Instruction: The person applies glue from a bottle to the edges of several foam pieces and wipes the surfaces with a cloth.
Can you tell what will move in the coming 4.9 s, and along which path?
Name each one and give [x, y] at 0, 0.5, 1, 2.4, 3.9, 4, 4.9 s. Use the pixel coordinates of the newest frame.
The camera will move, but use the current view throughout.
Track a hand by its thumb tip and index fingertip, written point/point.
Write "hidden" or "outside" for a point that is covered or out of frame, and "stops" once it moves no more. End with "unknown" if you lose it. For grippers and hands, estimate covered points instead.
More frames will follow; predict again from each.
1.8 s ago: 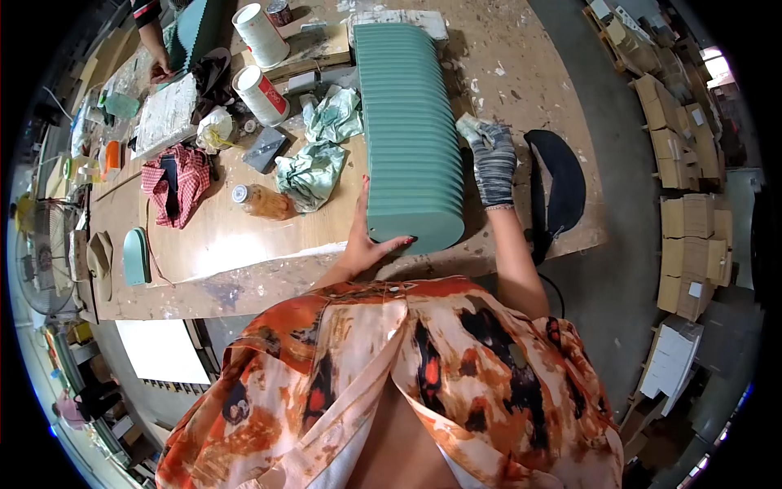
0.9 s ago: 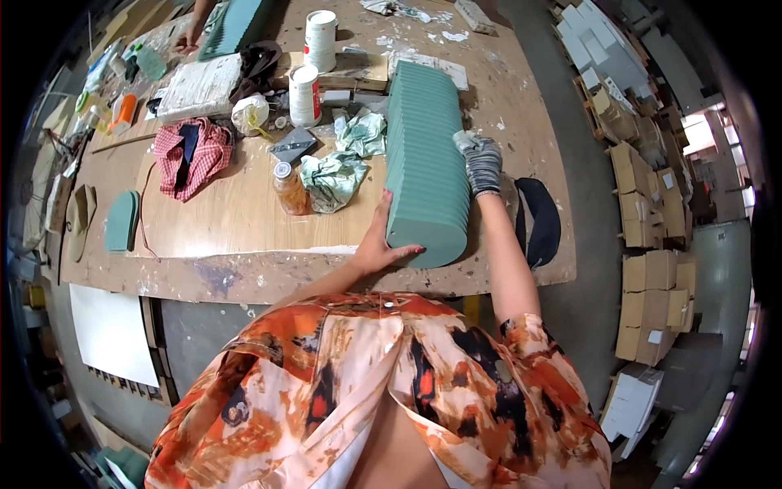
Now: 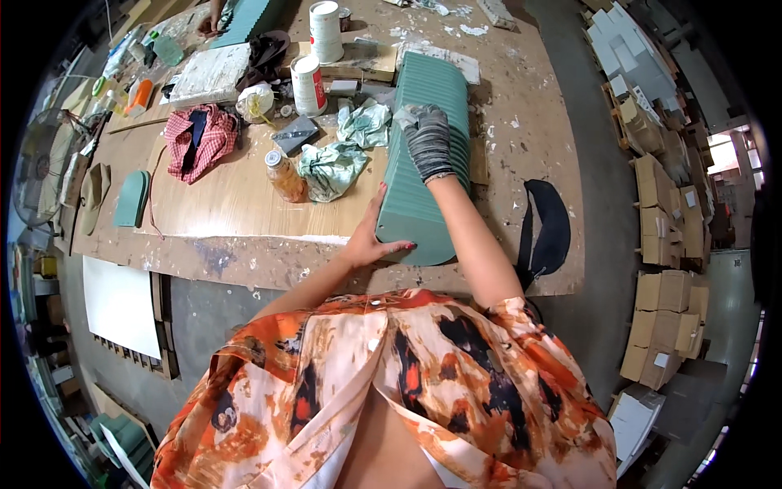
small green-stained wiping pad: [403, 116] [445, 126] [401, 116] [382, 147] [360, 56] [347, 72] [349, 77]
white can with red label: [326, 32] [326, 32] [326, 32] [326, 32] [364, 96] [367, 105] [312, 139]
right hand: [401, 119]/[406, 109] [442, 132]/[444, 122] [402, 124]/[403, 114] [394, 145]/[385, 140] [372, 119]/[361, 103] [357, 112]/[333, 103] [332, 30]/[333, 25]

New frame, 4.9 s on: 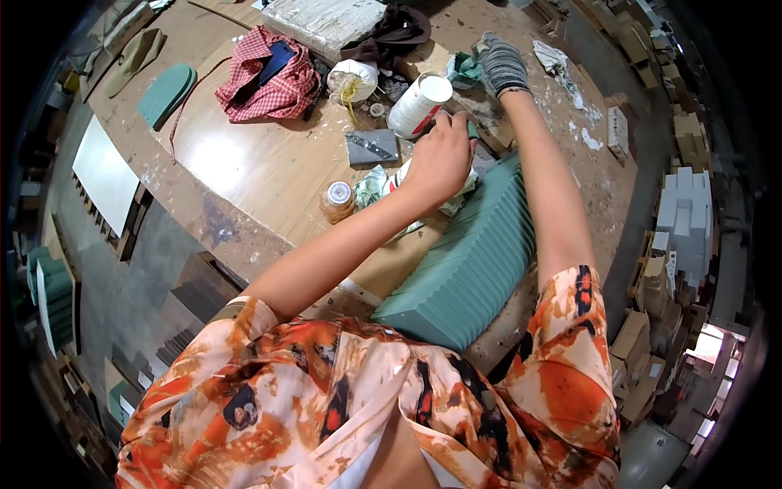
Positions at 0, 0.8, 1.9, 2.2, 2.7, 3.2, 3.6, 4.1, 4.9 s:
small green-stained wiping pad: [472, 130] [472, 129] [468, 131] [473, 133] [476, 129] [478, 132] [484, 129] [489, 137] [493, 138]
thin green-coated applicator stick: hidden [501, 75] [488, 77] [501, 74] [495, 85] [511, 81] [531, 98] [526, 166] [541, 185]
left hand: [473, 145]/[459, 118] [475, 147]/[459, 126] [472, 147]/[455, 123] [478, 148]/[460, 125] [480, 141]/[460, 122] [476, 148]/[463, 125] [482, 147]/[468, 124] [484, 151]/[476, 125] [488, 155]/[478, 128]
right hand: [478, 51]/[481, 46] [514, 83]/[508, 73] [504, 73]/[501, 77] [518, 71]/[514, 75] [513, 101]/[510, 88] [530, 86]/[527, 84] [546, 110]/[541, 114] [534, 175]/[526, 176] [534, 186]/[534, 179]

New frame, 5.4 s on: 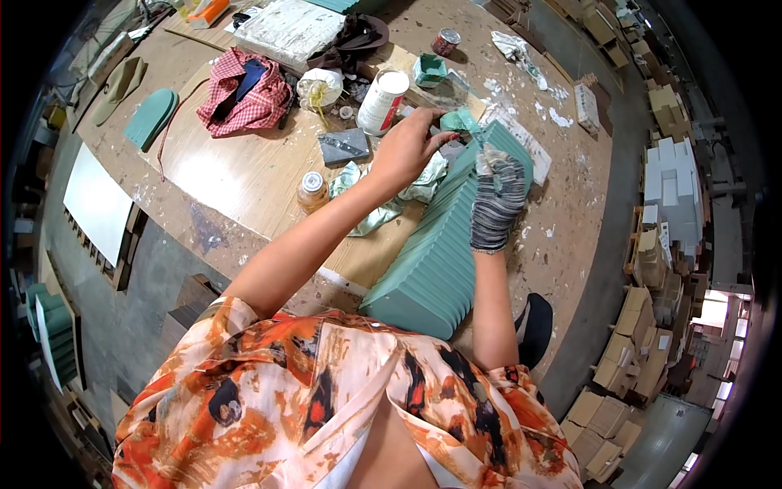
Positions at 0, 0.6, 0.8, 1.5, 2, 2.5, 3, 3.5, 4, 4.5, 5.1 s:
thin green-coated applicator stick: [475, 131] [487, 133] [477, 138] [477, 140] [484, 144] [483, 144] [483, 133] [480, 142] [490, 136] [478, 143] [485, 120]
right hand: [480, 163]/[486, 153] [491, 165]/[496, 158] [483, 170]/[487, 160] [497, 166]/[487, 164] [497, 161]/[490, 160] [499, 169]/[491, 169] [494, 153]/[488, 154] [481, 166]/[485, 159] [494, 161]/[497, 157] [489, 161]/[481, 166] [492, 140]/[488, 140]

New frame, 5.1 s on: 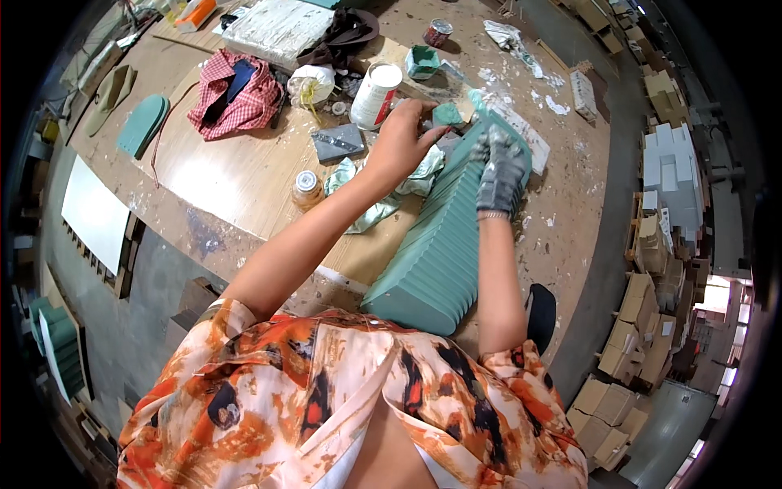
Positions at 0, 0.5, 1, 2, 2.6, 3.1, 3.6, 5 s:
small green-stained wiping pad: [446, 115] [440, 92] [438, 97] [390, 226] [424, 231] [512, 231] [467, 188] [512, 235]
thin green-coated applicator stick: [481, 110] [473, 92] [463, 75] hidden hidden hidden hidden hidden
left hand: [446, 131]/[433, 108] [443, 109]/[426, 90] [442, 113]/[428, 92] [383, 247]/[383, 216] [416, 251]/[411, 220] [416, 308]/[418, 226] [413, 307]/[420, 235] unknown
right hand: [490, 130]/[485, 131] [444, 61]/[458, 57] [386, 158]/[382, 142] [422, 45]/[454, 21] [422, 261]/[413, 241] [510, 229]/[514, 217] [460, 195]/[472, 182] [500, 236]/[517, 233]

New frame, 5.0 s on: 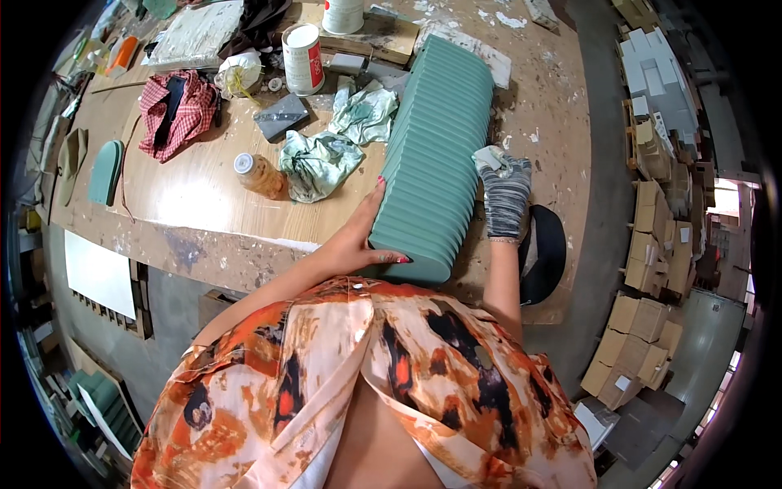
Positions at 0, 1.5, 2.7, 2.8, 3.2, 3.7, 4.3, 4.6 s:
small green-stained wiping pad: [490, 159] [408, 138] [404, 149] [409, 151] [480, 184] [420, 165] [454, 179] [451, 118]
right hand: [477, 163]/[495, 155] [404, 153]/[414, 131] [397, 162]/[408, 141] [400, 164]/[411, 144] [470, 189]/[487, 180] [415, 176]/[422, 155] [447, 188]/[464, 169] [451, 128]/[459, 113]

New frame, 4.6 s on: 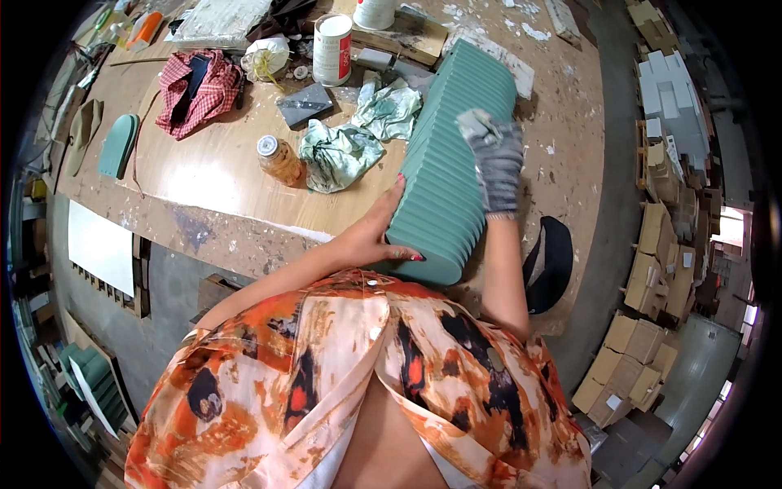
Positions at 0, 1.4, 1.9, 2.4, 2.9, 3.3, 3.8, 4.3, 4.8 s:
small green-stained wiping pad: [473, 123] [514, 165] [457, 111] [462, 115] [517, 157] [492, 121] [449, 98] [512, 147] [500, 123]
right hand: [473, 134]/[482, 120] [508, 160]/[514, 155] [452, 117]/[469, 106] [468, 119]/[475, 109] [507, 155]/[513, 150] [483, 120]/[489, 116] [440, 100]/[449, 95] [503, 143]/[510, 139] [490, 120]/[497, 114]

